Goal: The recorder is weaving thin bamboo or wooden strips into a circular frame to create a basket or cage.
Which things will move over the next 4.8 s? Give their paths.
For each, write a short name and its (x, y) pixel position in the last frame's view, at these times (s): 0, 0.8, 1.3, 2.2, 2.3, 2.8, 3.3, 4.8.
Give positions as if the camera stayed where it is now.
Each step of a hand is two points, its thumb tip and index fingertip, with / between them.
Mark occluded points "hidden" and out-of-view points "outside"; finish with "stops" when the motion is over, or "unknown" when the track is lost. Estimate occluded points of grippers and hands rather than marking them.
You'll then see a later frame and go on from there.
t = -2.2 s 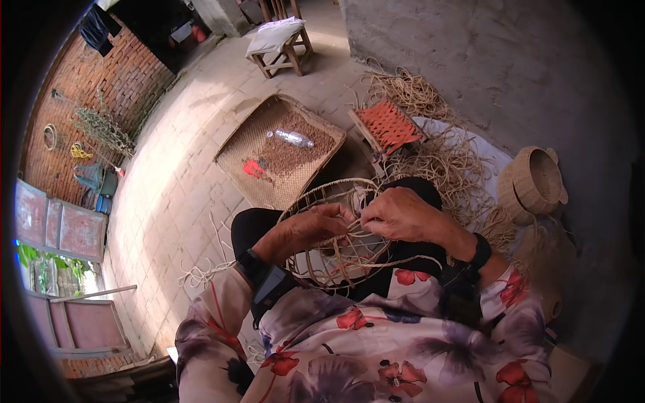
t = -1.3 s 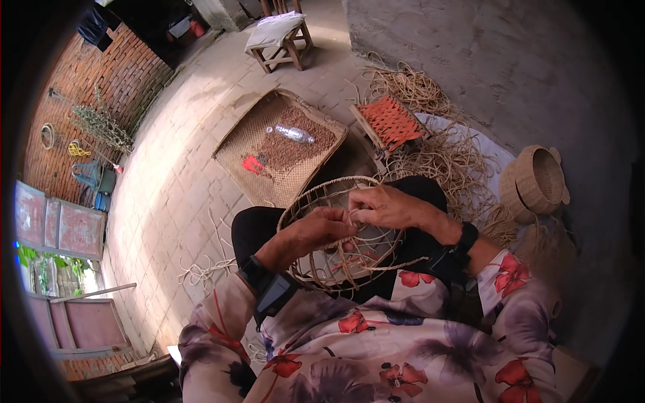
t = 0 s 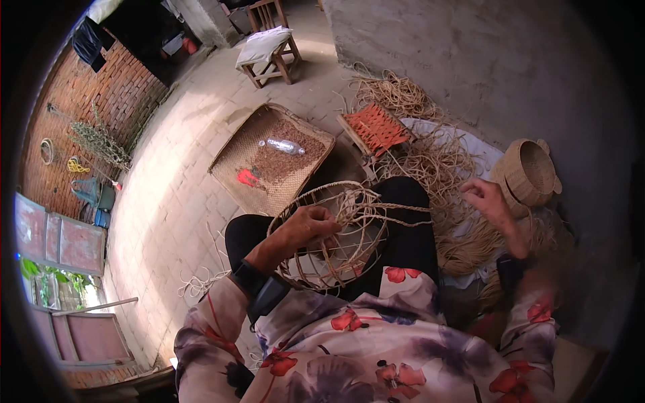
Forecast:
long tan weaving strand: (398, 208) (395, 196) (381, 189) (377, 187) (375, 188) (362, 211) (444, 201) (385, 202)
left hand: (339, 226)/(334, 231) (339, 225)/(339, 224) (338, 227)/(343, 221) (339, 236)/(341, 227) (339, 236)/(341, 228) (345, 232)/(338, 238) (321, 230)/(317, 235) (322, 225)/(324, 241)
right hand: (467, 200)/(466, 192) (562, 228)/(560, 231) (396, 196)/(394, 194) (354, 236)/(351, 228) (356, 230)/(354, 222) (382, 202)/(378, 191) (572, 176)/(575, 173) (490, 231)/(490, 230)

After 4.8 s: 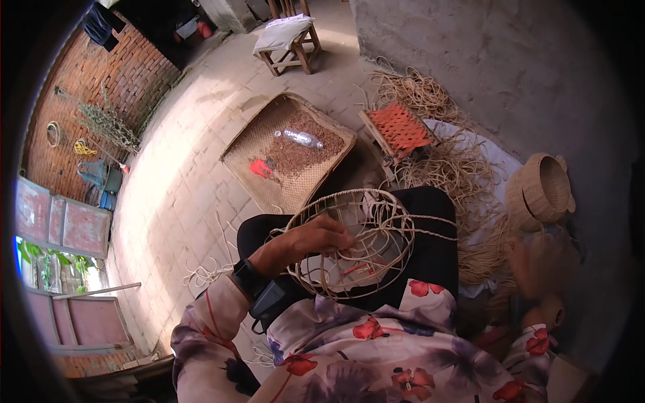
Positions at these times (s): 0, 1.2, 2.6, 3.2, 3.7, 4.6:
round woven basket frame: (350, 244) (353, 243) (352, 239) (334, 213) (262, 168) (342, 218)
long tan weaving strand: (418, 218) (376, 267) (364, 253) (369, 257) (432, 191) (378, 280)
left hand: (352, 237)/(351, 252) (359, 249)/(353, 260) (335, 204)/(340, 215) (291, 171)/(297, 178) (215, 146)/(219, 154) (326, 185)/(321, 201)
right hand: (506, 246)/(507, 246) (369, 288)/(366, 274) (368, 278)/(371, 269) (396, 269)/(390, 260) (527, 230)/(524, 232) (389, 299)/(382, 285)

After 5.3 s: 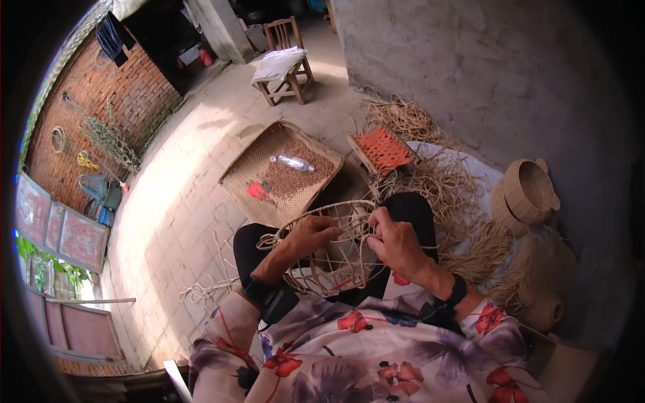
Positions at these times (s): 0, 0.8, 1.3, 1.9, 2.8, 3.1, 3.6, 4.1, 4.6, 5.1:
long tan weaving strand: (367, 236) (354, 255) (346, 234) (397, 183) (340, 240) (343, 257) (342, 259) (344, 266) (345, 268) (350, 234)
left hand: (340, 231)/(332, 240) (344, 245)/(337, 246) (342, 241)/(339, 239) (335, 235)/(332, 239) (329, 210)/(327, 218) (330, 212)/(327, 218) (333, 224)/(329, 229) (336, 232)/(330, 236) (337, 236)/(331, 240) (338, 237)/(334, 236)
right hand: (368, 238)/(375, 228) (365, 252)/(369, 253) (341, 225)/(340, 222) (445, 146)/(433, 144) (398, 262)/(387, 255) (352, 272)/(343, 270) (350, 279)/(343, 279) (355, 273)/(343, 281) (370, 275)/(363, 275) (363, 232)/(363, 227)

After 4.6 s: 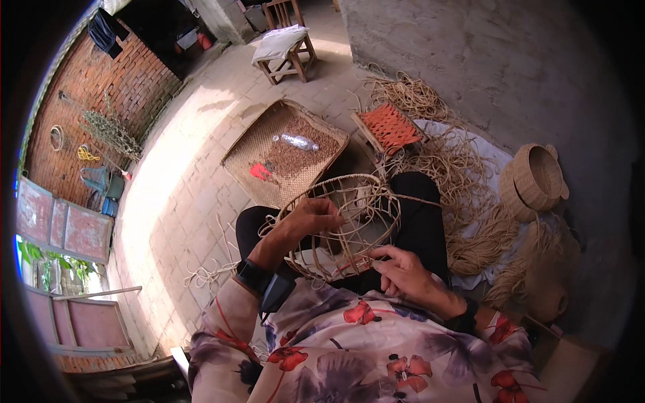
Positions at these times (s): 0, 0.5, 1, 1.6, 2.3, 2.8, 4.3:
long tan weaving strand: (351, 254) (357, 218) (345, 210) (356, 200) (353, 187) (344, 203) (342, 222)
left hand: (342, 220)/(336, 225) (343, 221)/(339, 220) (346, 222)/(348, 215) (345, 228)/(343, 216) (344, 230)/(338, 220) (345, 225)/(345, 216) (346, 220)/(356, 207)
right hand: (376, 262)/(369, 261) (370, 217)/(370, 211) (366, 211)/(361, 209) (385, 206)/(375, 199) (369, 186)/(369, 185) (358, 200)/(353, 196) (351, 223)/(353, 219)

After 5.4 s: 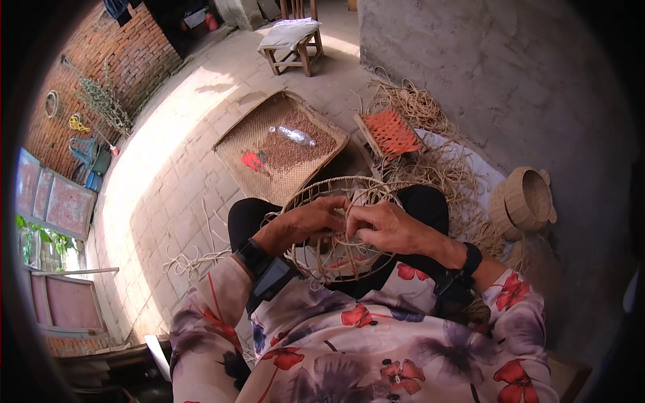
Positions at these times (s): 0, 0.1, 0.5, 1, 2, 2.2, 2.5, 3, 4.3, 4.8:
round woven basket frame: (343, 230) (344, 231) (343, 230) (335, 232) (342, 230) (340, 231) (344, 230) (342, 227) (340, 217) (339, 211)
long tan weaving strand: (349, 236) (353, 239) (354, 234) (465, 217) (434, 225) (423, 223) (368, 249) (358, 256) (351, 233) (348, 222)
left hand: (346, 231)/(352, 219) (347, 230)/(352, 219) (349, 224)/(351, 215) (342, 224)/(343, 216) (342, 226)/(344, 217) (341, 227)/(342, 219) (345, 231)/(344, 222) (343, 232)/(337, 232) (346, 231)/(341, 233) (347, 232)/(340, 238)
right hand: (361, 240)/(356, 232) (365, 247)/(358, 239) (374, 244)/(375, 238) (577, 199)/(583, 205) (530, 244)/(531, 246) (485, 235)/(489, 223) (390, 269)/(391, 253) (382, 272)/(388, 267) (344, 257)/(344, 210) (351, 259)/(351, 216)

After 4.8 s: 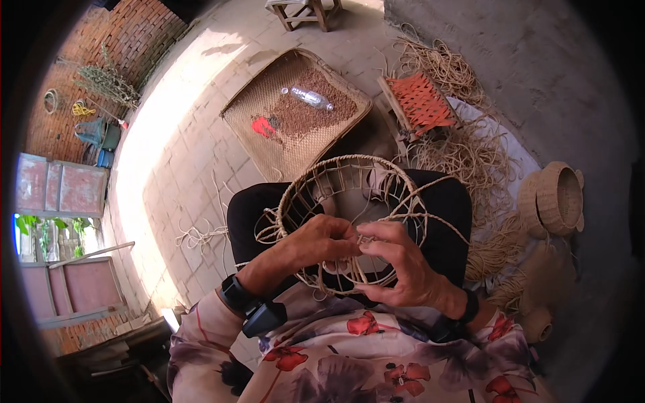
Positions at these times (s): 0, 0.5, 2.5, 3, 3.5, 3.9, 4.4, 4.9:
round woven basket frame: (351, 225) (350, 221) (350, 226) (349, 234) stops
long tan weaving strand: (362, 240) (360, 238) (363, 246) (366, 260) (363, 261) (366, 258) stops
left hand: (360, 248)/(352, 252) (359, 251)/(353, 250) (358, 255)/(362, 246) (360, 254)/(374, 243) (361, 255)/(375, 240) (362, 256)/(379, 237) (367, 253)/(378, 238) (366, 251)/(369, 251)
right hand: (361, 284)/(364, 248) (360, 287)/(367, 244) (364, 288)/(369, 245) (380, 263)/(381, 246) (377, 262)/(377, 252) (381, 263)/(379, 244) (379, 259)/(382, 249) (372, 255)/(371, 238)

